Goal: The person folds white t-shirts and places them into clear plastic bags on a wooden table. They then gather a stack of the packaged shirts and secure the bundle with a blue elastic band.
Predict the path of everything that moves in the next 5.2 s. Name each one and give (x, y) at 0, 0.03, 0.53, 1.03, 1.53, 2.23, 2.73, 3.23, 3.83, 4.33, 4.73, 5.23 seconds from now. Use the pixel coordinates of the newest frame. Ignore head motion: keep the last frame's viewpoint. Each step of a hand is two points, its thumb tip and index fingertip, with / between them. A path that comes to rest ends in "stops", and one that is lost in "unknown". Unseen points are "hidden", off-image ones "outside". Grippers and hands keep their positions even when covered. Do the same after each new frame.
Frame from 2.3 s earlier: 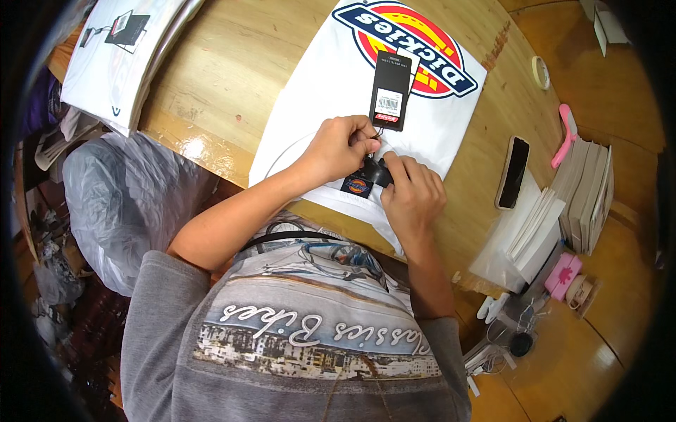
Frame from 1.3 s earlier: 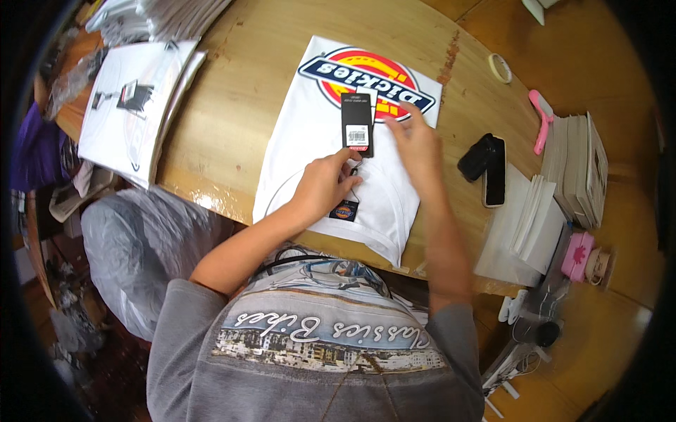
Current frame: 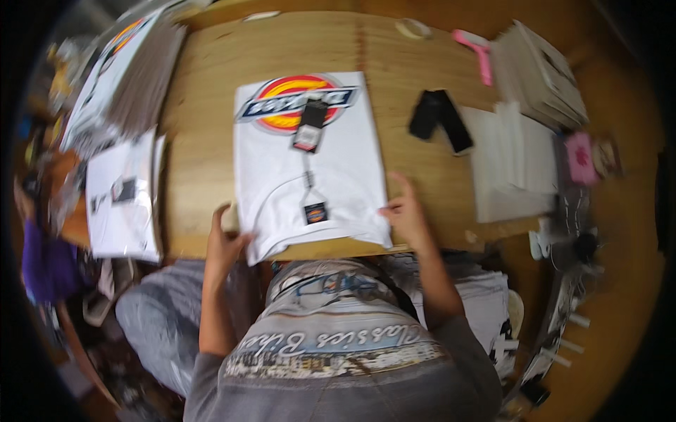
small black plastic tool: (425, 115) (425, 115) (425, 115) (425, 115) (425, 115) (425, 115) (425, 115) (425, 115) (425, 115) (433, 117) (339, 83) (305, 128)
translucent tissue paper sheet: hidden hidden (514, 145) (505, 143) (526, 149) (314, 69) (296, 81) stops
left hand: (250, 230)/(232, 203) (253, 236)/(235, 207) (234, 195)/(221, 175) (273, 183)/(259, 157) (320, 146)/(291, 111) (296, 155)/(301, 155) (290, 123)/(279, 104) (280, 129)/(273, 107) (278, 133)/(271, 112) (279, 131)/(272, 111) (271, 132)/(272, 111) (265, 125)/(271, 115)
right hand: (384, 207)/(397, 172) (380, 215)/(391, 178) (522, 148)/(517, 147) (505, 150)/(506, 151) (532, 143)/(536, 143) (338, 122)/(333, 117) (332, 145)/(319, 138) (333, 141)/(312, 135) (359, 134)/(348, 118) (429, 115)/(459, 105) (356, 94)/(337, 63) (322, 117)/(317, 98)

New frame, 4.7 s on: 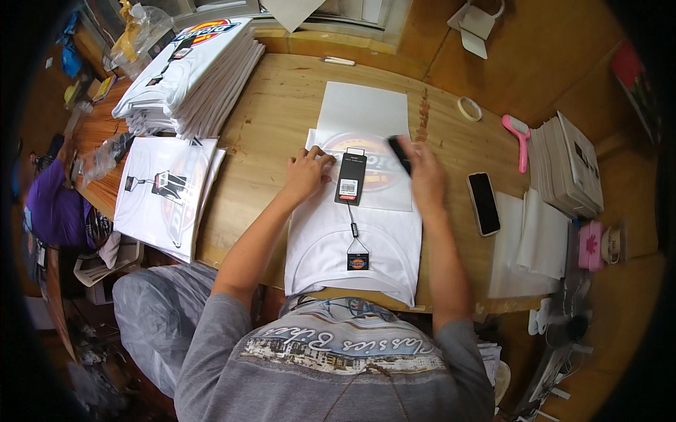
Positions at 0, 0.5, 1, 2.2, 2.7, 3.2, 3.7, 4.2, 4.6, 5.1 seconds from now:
small black plastic tool: (401, 154) (362, 186) (362, 186) (408, 170) (473, 163) stops
translucent tissue paper sheet: (362, 145) (363, 142) (363, 151) (364, 175) stops
clear plastic bag: hidden hidden hidden hidden hidden hidden (503, 262) (503, 260) (520, 264) (470, 254)
left hand: (327, 178)/(333, 160) (323, 170)/(330, 162) (347, 143)/(341, 135) (302, 191)/(298, 183) (299, 200)/(296, 189) (288, 241)/(282, 209) (276, 217)/(267, 191) (280, 221)/(275, 199) (347, 237)/(356, 220) (443, 221)/(437, 199)
right hand: (412, 167)/(404, 137) (379, 180)/(379, 163) (379, 153)/(384, 144) (411, 189)/(421, 163) (417, 206)/(429, 193) (409, 252)/(426, 231) (497, 280)/(502, 279) (503, 274)/(506, 274) (548, 241)/(546, 242) (461, 222)/(456, 211)

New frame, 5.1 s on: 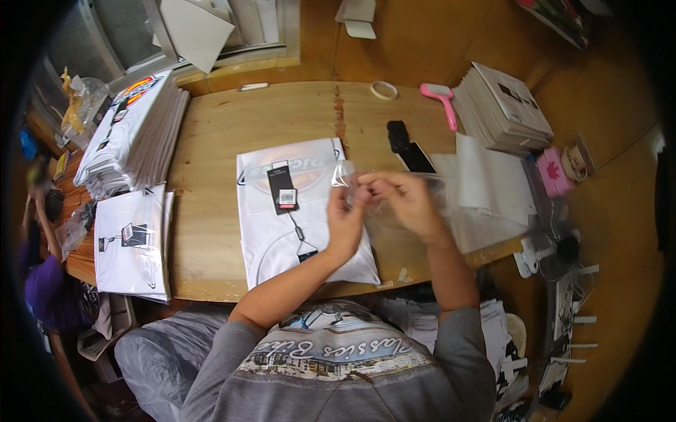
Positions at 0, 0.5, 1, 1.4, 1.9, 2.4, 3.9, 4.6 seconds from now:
white Dickies t-shirt with hang tag: (299, 213) (299, 213) (299, 213) (299, 213) (299, 213) (299, 213) (301, 227) (266, 206)
translucent tissue paper sheet: (290, 174) (290, 174) (290, 174) (290, 174) (290, 174) (290, 174) (290, 174) (229, 186)
clear plastic bag: (401, 211) (276, 165) (306, 218) (263, 152) (240, 135) (283, 67) (300, 226) (265, 205)
left hand: (362, 189)/(355, 173) (201, 69)/(234, 78) (264, 136)/(261, 137) (226, 69)/(238, 52) (172, 37)/outside (226, 122)/(223, 120) (249, 286)/(248, 282) (309, 296)/(312, 292)
right hand: (377, 183)/(371, 175) (313, 91)/(309, 82) (292, 156)/(278, 132) (330, 98)/(315, 59) (344, 60)/(325, 62) (342, 90)/(341, 89) (381, 258)/(378, 254) (379, 202)/(378, 194)

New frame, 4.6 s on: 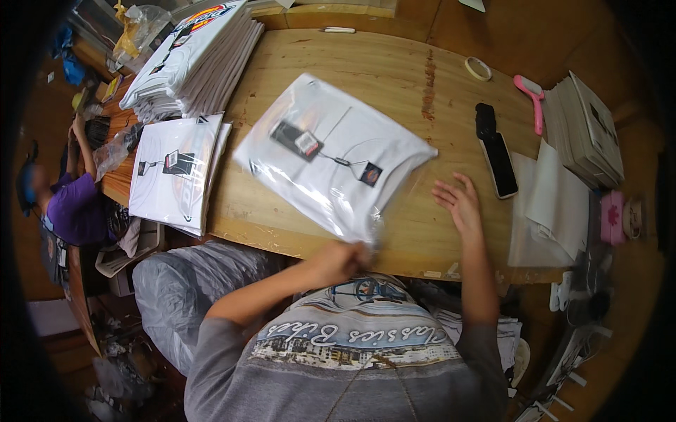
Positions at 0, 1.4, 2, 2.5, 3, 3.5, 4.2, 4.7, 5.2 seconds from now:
white Dickies t-shirt with hang tag: (333, 158) (382, 104) (381, 110) stops
translucent tissue paper sheet: (296, 129) (385, 73) stops
clear plastic bag: (333, 158) (378, 114) (375, 118) (376, 117) (381, 122) (385, 126) (378, 119) stops
left hand: (354, 266)/(358, 262) (319, 168)/(321, 159) (305, 156)/(299, 142) (305, 151)/(301, 142) (309, 168)/(303, 146) (303, 171)/(298, 154) (308, 180)/(303, 159) (307, 187)/(301, 166) (309, 189)/(320, 174)
right hand: (451, 185)/(451, 176) (436, 189)/(434, 186) (309, 183)/(316, 170) (310, 183)/(317, 174) (306, 188)/(314, 183) (384, 226)/(393, 224) (310, 192)/(314, 186) (480, 306)/(483, 304) (454, 199)/(441, 188)

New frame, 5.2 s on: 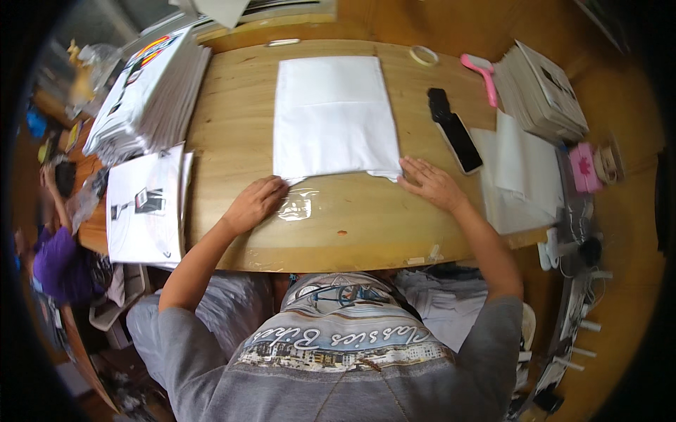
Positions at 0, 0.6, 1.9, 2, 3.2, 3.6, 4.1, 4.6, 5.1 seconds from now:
white Dickies t-shirt with hang tag: (334, 116) (336, 117) (337, 113) (336, 114) (343, 197) (345, 202) (351, 198) (345, 197) (286, 206)
translucent tissue paper sheet: (332, 81) (332, 81) (332, 81) (332, 81) (346, 248) (348, 254) (348, 254) (340, 258) (246, 292)
clear plastic bag: (334, 124) (332, 121) (336, 115) (335, 116) (342, 197) (344, 200) (350, 198) (342, 199) (280, 211)
left hand: (279, 203)/(287, 186) (280, 195)/(281, 186) (306, 174)/(301, 153) (309, 174)/(302, 151) (288, 129)/(264, 122) (341, 151)/(333, 131) (318, 148)/(299, 130) (284, 152)/(276, 146) (233, 219)/(227, 184)
right hand: (422, 186)/(408, 177) (412, 158)/(409, 160) (340, 169)/(340, 150) (336, 172)/(338, 152) (400, 120)/(411, 106) (348, 148)/(357, 128) (387, 137)/(403, 122) (399, 138)/(403, 127) (367, 139)/(361, 91)

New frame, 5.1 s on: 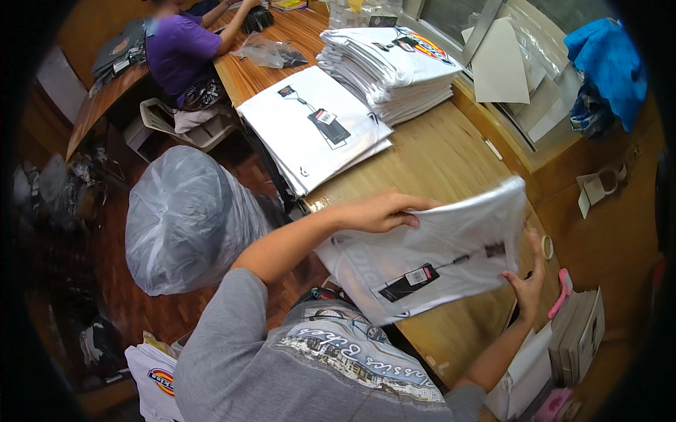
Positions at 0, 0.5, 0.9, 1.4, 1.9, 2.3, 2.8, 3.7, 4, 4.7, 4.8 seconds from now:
white Dickies t-shirt with hang tag: (433, 253) (312, 103) (313, 126) (320, 128) stops
white Dickies t-shirt with hang tag: (391, 53) (391, 53) (391, 53) (396, 56) (393, 58) (405, 59) (443, 255) (437, 274) stops
translucent tissue paper sheet: (375, 274) (259, 78) (288, 101) hidden hidden hidden hidden hidden hidden hidden hidden
clear plastic bag: (433, 253) (312, 103) (313, 126) (320, 128) stops
left hand: (414, 227)/(437, 207) (174, 128)/(174, 123) (275, 139)/(247, 123) (344, 33)/(333, 34) (346, 40)/(330, 36) (352, 32)/(353, 28) (374, 266)/(383, 256) (428, 262)/(433, 240) (422, 288)/(432, 262) (426, 290)/(429, 283) (430, 291)/(429, 287)
right hand: (505, 268)/(527, 242) (371, 138)/(374, 133) (356, 156)/(352, 161) (417, 84)/(410, 86) (416, 73)/(411, 73) (430, 86)/(427, 82) (445, 322)/(450, 307) (402, 346)/(415, 324) (408, 342)/(414, 325) (433, 299)/(443, 288) (433, 299)/(445, 287)

